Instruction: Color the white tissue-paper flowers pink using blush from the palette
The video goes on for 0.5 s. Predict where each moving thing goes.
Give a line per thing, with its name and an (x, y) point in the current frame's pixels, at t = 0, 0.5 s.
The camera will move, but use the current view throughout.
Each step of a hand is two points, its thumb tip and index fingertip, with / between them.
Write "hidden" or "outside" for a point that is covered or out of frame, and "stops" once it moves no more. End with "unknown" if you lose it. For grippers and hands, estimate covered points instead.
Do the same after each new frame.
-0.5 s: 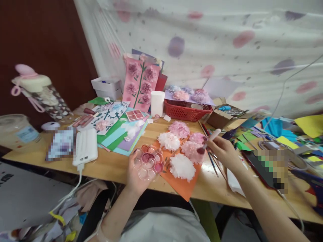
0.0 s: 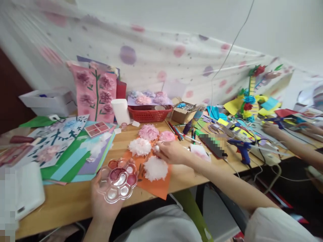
right hand: (158, 148)/(162, 148) (152, 143)/(154, 144)

